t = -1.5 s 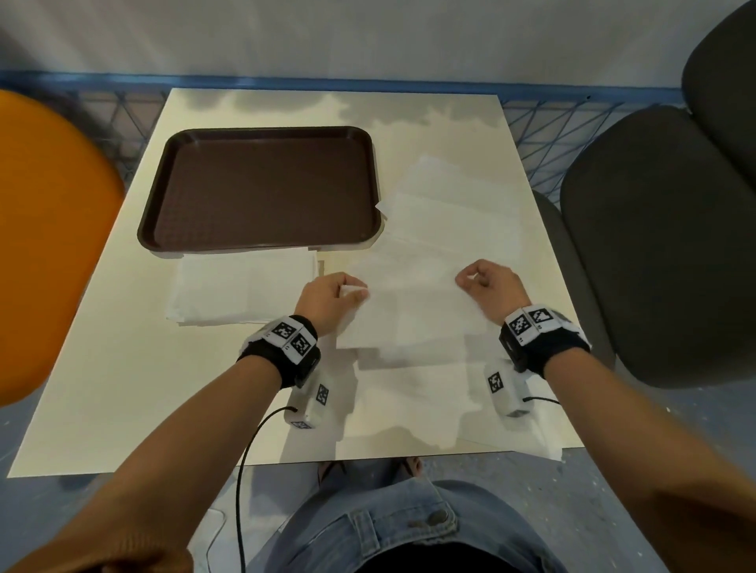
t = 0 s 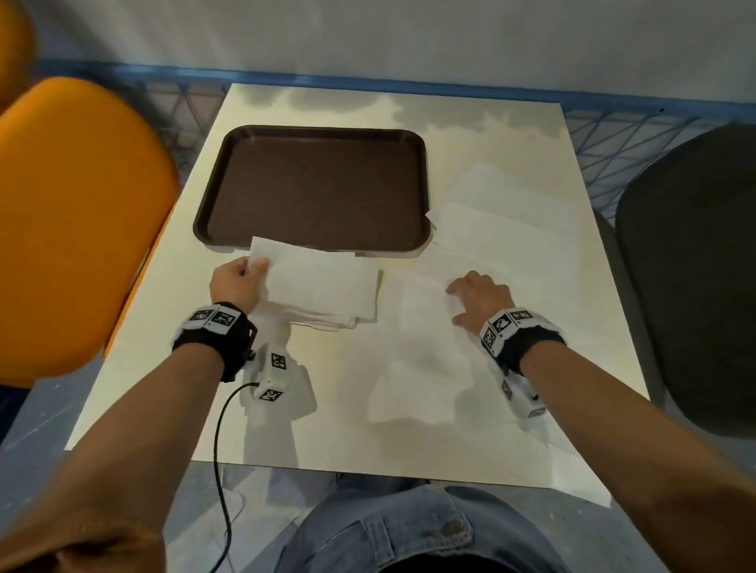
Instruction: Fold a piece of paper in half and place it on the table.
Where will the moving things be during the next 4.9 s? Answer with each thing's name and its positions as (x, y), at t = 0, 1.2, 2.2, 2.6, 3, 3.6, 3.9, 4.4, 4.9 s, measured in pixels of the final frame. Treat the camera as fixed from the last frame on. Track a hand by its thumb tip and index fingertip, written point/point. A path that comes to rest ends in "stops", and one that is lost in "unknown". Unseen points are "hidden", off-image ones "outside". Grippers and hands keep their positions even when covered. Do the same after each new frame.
white paper sheet: (317, 279) (291, 286) (291, 286) (291, 286) (291, 286) (291, 286) (291, 286) hidden hidden
white paper sheet: (431, 337) (453, 264) (425, 257) (452, 284) (464, 333) (449, 346) (451, 337) (375, 280) (308, 275)
left hand: (264, 259)/(266, 273) (414, 259)/(412, 254) (407, 257)/(417, 258) (410, 242)/(387, 231) (416, 281)/(398, 308) (432, 330)/(425, 301) (435, 317)/(434, 289) (343, 247)/(335, 251) (272, 263)/(261, 254)
right hand: (453, 316)/(450, 285) (506, 227)/(509, 227) (460, 254)/(456, 249) (466, 247)/(486, 278) (466, 302)/(491, 318) (461, 326)/(461, 316) (450, 328)/(461, 310) (461, 271)/(448, 256) (462, 274)/(449, 282)

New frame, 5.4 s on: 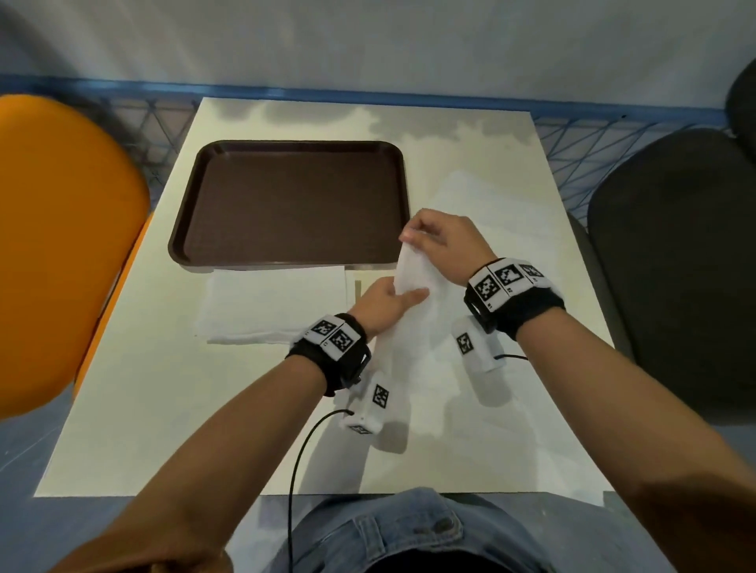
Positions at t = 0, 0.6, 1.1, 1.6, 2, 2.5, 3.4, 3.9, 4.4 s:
white paper sheet: (419, 301) (417, 312) (438, 307) (448, 279) (504, 219) (502, 197) (449, 247) (458, 263) (447, 296)
white paper sheet: hidden (375, 260) (354, 268) (345, 236) (384, 251) (420, 320) (393, 257) stops
left hand: (428, 289)/(427, 290) (374, 278)/(381, 279) (335, 249)/(338, 255) (313, 209)/(320, 208) (358, 235)/(370, 236) (416, 298)/(380, 276) (409, 239)/(404, 231) (392, 257)/(409, 254) (393, 277)/(396, 258)
right hand: (407, 229)/(404, 235) (456, 278)/(462, 307) (492, 292)/(499, 291) (495, 227)/(498, 228) (568, 139)/(563, 140) (529, 132)/(524, 141) (497, 241)/(505, 225) (518, 248)/(504, 231) (488, 269)/(483, 255)

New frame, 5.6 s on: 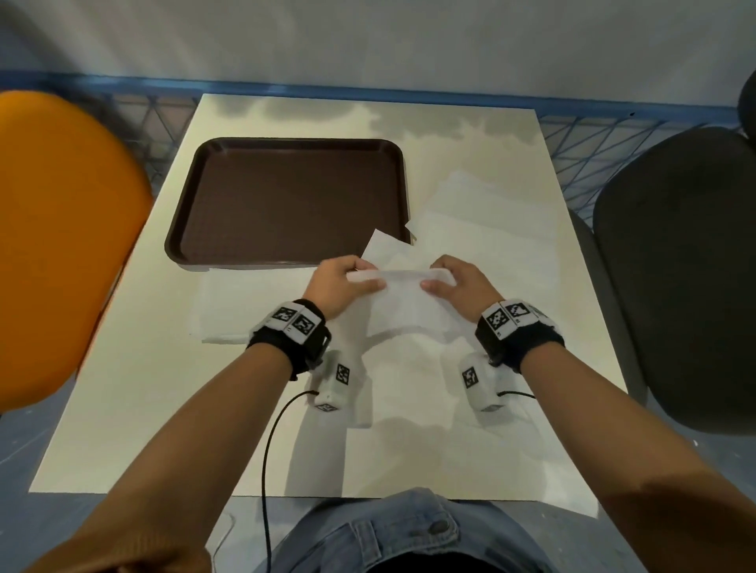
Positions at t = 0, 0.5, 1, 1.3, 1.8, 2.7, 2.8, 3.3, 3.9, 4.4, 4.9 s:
white paper sheet: (404, 301) (268, 284) (239, 304) (239, 304) (239, 304) (239, 304) (239, 304) (239, 304) (239, 304) (239, 304) hidden
white paper sheet: hidden (386, 321) (388, 297) (402, 254) (436, 259) (435, 319) (439, 322) (441, 349) (425, 342) (343, 271) (279, 296)
white paper sheet: (390, 254) (390, 254) (390, 254) (390, 254) (390, 254) (390, 254) (390, 254) (390, 254) (390, 254) (390, 254) (383, 290)
left hand: (383, 279)/(376, 275) (224, 263)/(225, 272) (263, 265)/(237, 235) (389, 259)/(381, 237) (393, 261)/(399, 254) (358, 279)/(385, 285) (382, 282)/(387, 288) (428, 357)/(432, 319) (417, 341)/(407, 310) (312, 250)/(311, 255) (236, 288)/(221, 293)
right hand: (421, 281)/(431, 281) (403, 293)/(421, 266) (412, 233)/(416, 249) (437, 169)/(454, 191) (469, 237)/(476, 234) (500, 275)/(482, 279) (486, 278)/(482, 282) (454, 341)/(453, 304) (429, 336)/(435, 320) (394, 248)/(395, 245) (382, 240)/(391, 235)

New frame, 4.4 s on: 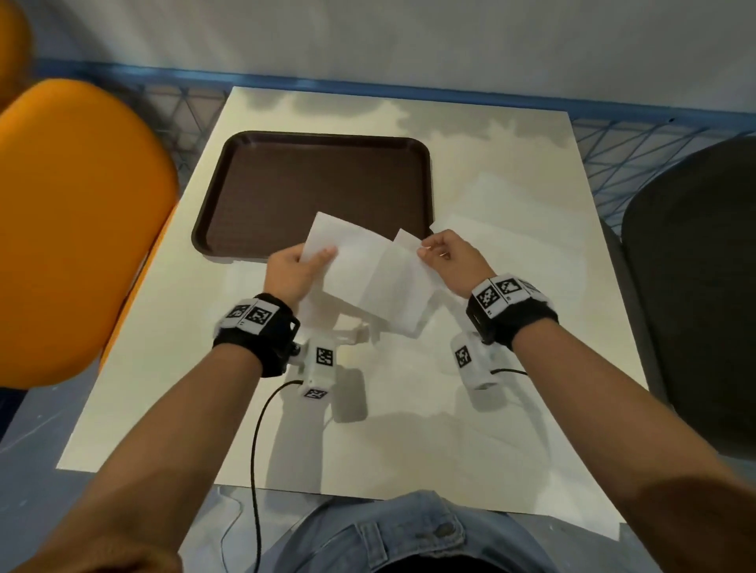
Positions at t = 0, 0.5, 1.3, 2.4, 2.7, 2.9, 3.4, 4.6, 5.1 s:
white paper sheet: (369, 272) (301, 292) (276, 303) (276, 303) (276, 303) (276, 303) (276, 303) hidden hidden
white paper sheet: (425, 310) (403, 290) (405, 232) (486, 301) (477, 357) (470, 355) (459, 352) (308, 294) (287, 302)
white paper sheet: hidden hidden hidden hidden hidden hidden hidden (426, 346) (418, 310)
left hand: (337, 248)/(336, 253) (258, 282)/(244, 286) (389, 227)/(394, 225) (427, 261)/(426, 264) (430, 323)/(427, 302) (464, 349)/(461, 309) (443, 339)/(433, 313) (269, 281)/(253, 273) (420, 306)/(412, 279)
right hand: (419, 250)/(419, 247) (406, 241)/(414, 236) (485, 192)/(464, 227) (530, 258)/(531, 260) (508, 332)/(514, 311) (469, 343)/(476, 303) (465, 341)/(470, 325) (440, 319)/(445, 316) (419, 218)/(427, 223)

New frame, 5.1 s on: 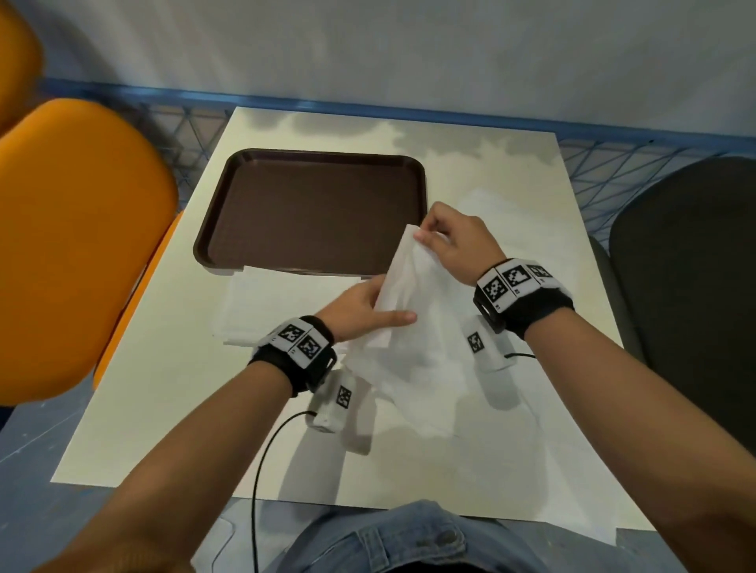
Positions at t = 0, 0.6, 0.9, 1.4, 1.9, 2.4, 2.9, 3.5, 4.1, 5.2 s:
white paper sheet: (416, 319) (443, 311) (441, 331) (454, 284) (429, 295) (452, 275) (457, 316) (445, 349) (436, 333) (297, 307)
left hand: (417, 314)/(409, 289) (425, 302)/(408, 314) (402, 327)/(396, 316) (391, 262)/(400, 259) (365, 243)/(373, 243) (417, 235)/(424, 227) (433, 286)/(416, 300) (431, 364)/(426, 327) (411, 306)/(399, 310) (293, 279)/(262, 247)
right hand: (416, 230)/(424, 235) (460, 223)/(466, 228) (479, 294)/(478, 277) (508, 230)/(493, 216) (467, 265)/(472, 254) (433, 249)/(448, 242) (503, 276)/(507, 276) (451, 355)/(447, 321) (441, 299)/(445, 297) (390, 304)/(397, 307)

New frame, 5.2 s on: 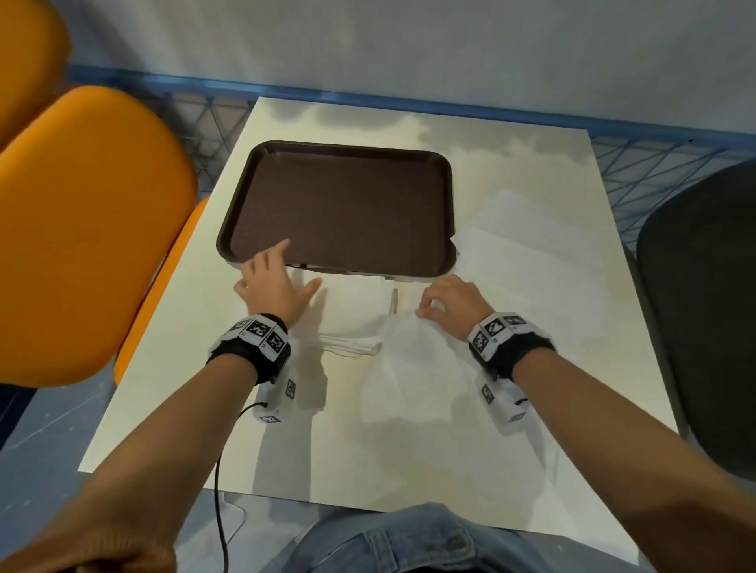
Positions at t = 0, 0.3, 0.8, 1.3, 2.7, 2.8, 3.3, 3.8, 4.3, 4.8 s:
white paper sheet: (419, 360) (481, 317) (509, 319) (503, 322) (456, 343) (454, 324) (326, 297) (334, 303) (295, 302) (295, 302)
white paper sheet: hidden hidden hidden hidden hidden hidden (421, 374) (421, 374) (418, 325) (465, 267)
left hand: (317, 277)/(286, 244) (431, 305)/(421, 280) (469, 319)/(470, 310) (479, 298)/(446, 323) (448, 331)/(430, 316) (439, 306)/(426, 308) (273, 274)/(265, 276) (289, 294)/(270, 272) (423, 280)/(406, 264) (424, 272)/(425, 277)
right hand: (416, 306)/(422, 309) (475, 220)/(484, 238) (562, 244)/(564, 236) (523, 258)/(543, 231) (467, 322)/(474, 318) (470, 304)/(481, 305) (432, 386)/(423, 335) (404, 342)/(399, 322) (436, 254)/(442, 259) (541, 225)/(536, 232)

